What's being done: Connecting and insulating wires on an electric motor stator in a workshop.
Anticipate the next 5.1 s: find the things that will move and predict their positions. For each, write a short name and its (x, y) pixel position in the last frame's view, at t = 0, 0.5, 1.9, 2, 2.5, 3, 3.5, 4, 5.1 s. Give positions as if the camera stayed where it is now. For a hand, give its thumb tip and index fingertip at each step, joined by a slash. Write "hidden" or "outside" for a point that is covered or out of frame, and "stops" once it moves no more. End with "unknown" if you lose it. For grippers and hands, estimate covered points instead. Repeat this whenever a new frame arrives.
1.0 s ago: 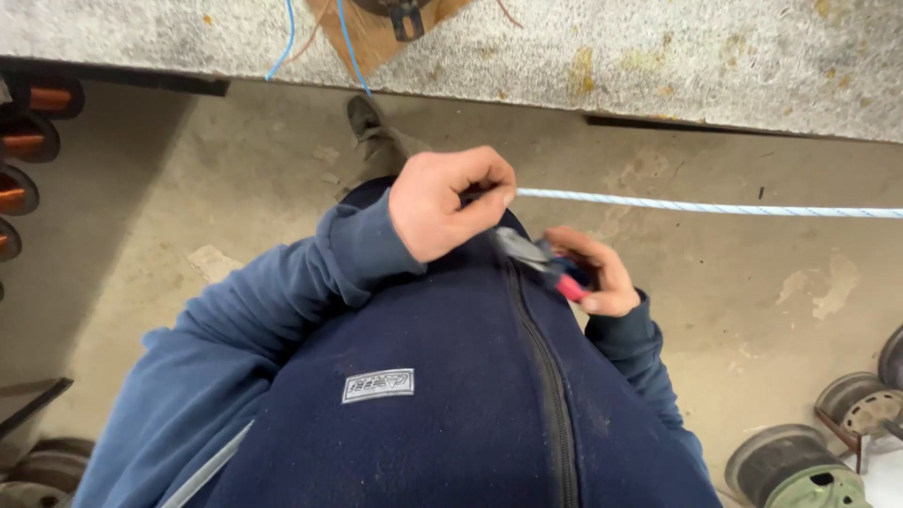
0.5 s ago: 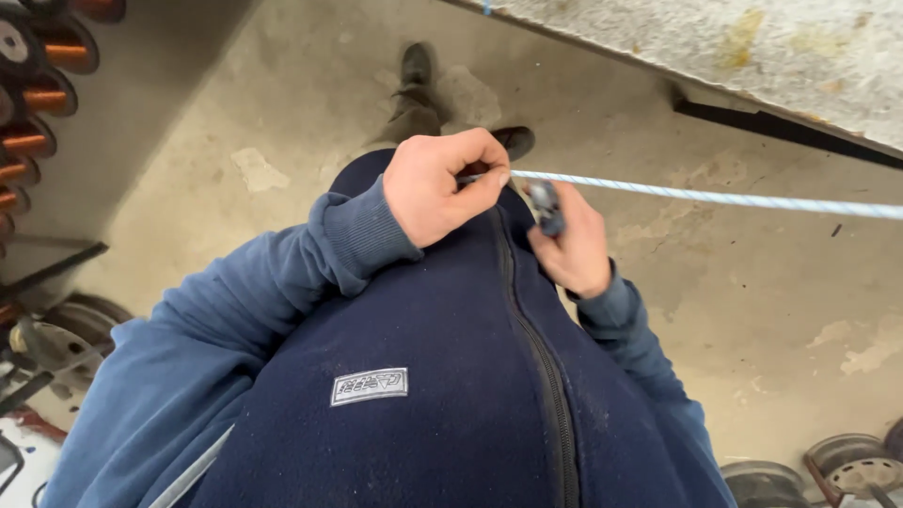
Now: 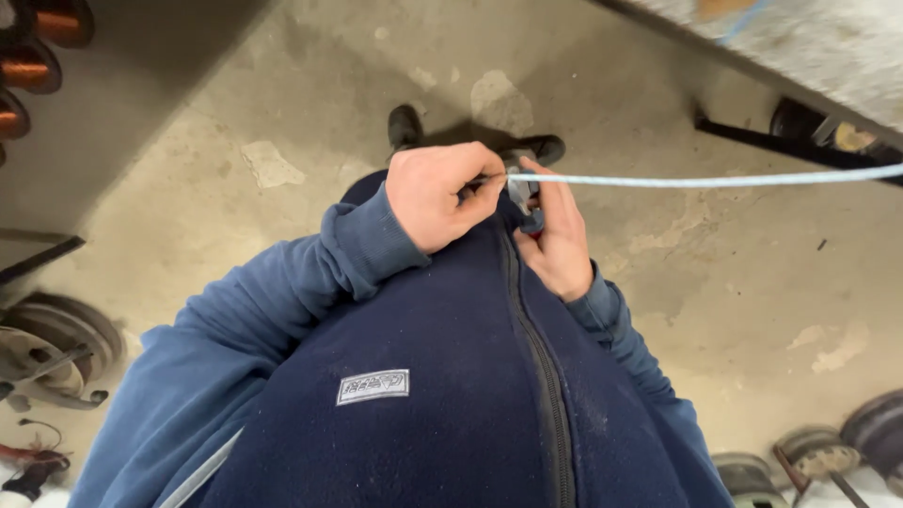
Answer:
red and blue handled cutting pliers: (526, 202) (498, 207) (630, 243) (637, 249) (880, 289) outside outside outside hidden
long pale blue insulation sleeving: (705, 182) (736, 168) hidden hidden hidden hidden hidden hidden hidden
left hand: (496, 188)/(494, 175) (487, 190)/(481, 180) outside outside outside (497, 114)/(518, 90) (502, 100)/(526, 60) (514, 93)/(540, 57) (495, 78)/(524, 61)
right hand: (524, 231)/(527, 161) (515, 205)/(514, 171) (621, 166)/(643, 145) (625, 166)/(651, 137) (760, 115)/(776, 94) outside outside outside outside

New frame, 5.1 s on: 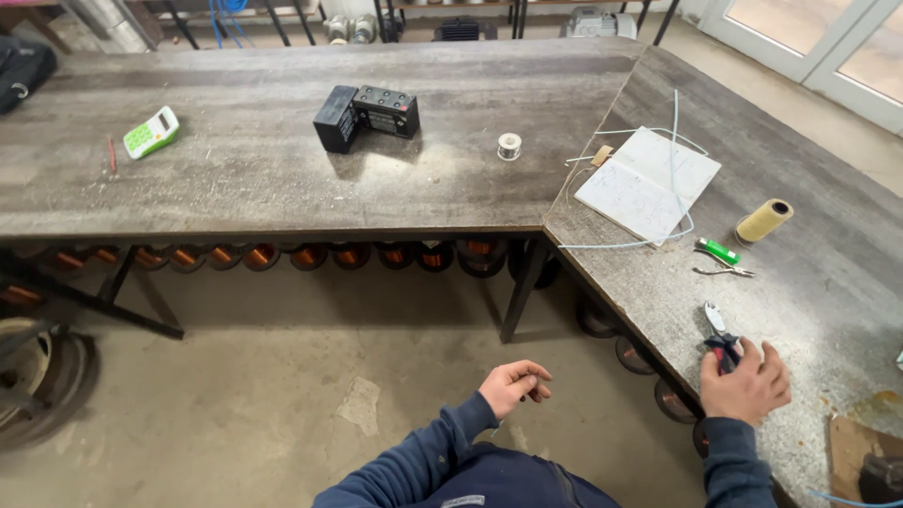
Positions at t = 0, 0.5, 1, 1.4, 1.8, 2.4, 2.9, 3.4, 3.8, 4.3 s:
red and blue handled cutting pliers: (722, 343) (706, 334) stops
short piece of pale insulation sleeving: hidden (526, 408) (541, 396) (534, 380) (533, 380) (541, 392) (551, 418) (551, 438) outside (575, 459)
blue stator lead wire: (864, 502) (864, 502) (864, 502) (864, 502) (864, 502) (864, 502) (864, 502) (864, 502) (629, 340) (632, 353)
left hand: (532, 379)/(547, 378) (542, 372)/(558, 360) (549, 385)/(561, 368) (539, 371)/(550, 368) (538, 385)/(546, 384) (546, 391)/(550, 387) (529, 446)/(544, 438) (533, 437)/(537, 436) (554, 390)/(561, 365) (574, 405)/(592, 407)
right hand: (717, 355)/(741, 351) (533, 410)/(535, 395) (540, 405)/(539, 407) (534, 409)/(534, 405) (534, 410)/(539, 412) (550, 417)/(553, 405) (561, 405)/(566, 399) (582, 431)/(570, 428) (611, 479)/(594, 471) (575, 450)/(575, 429)

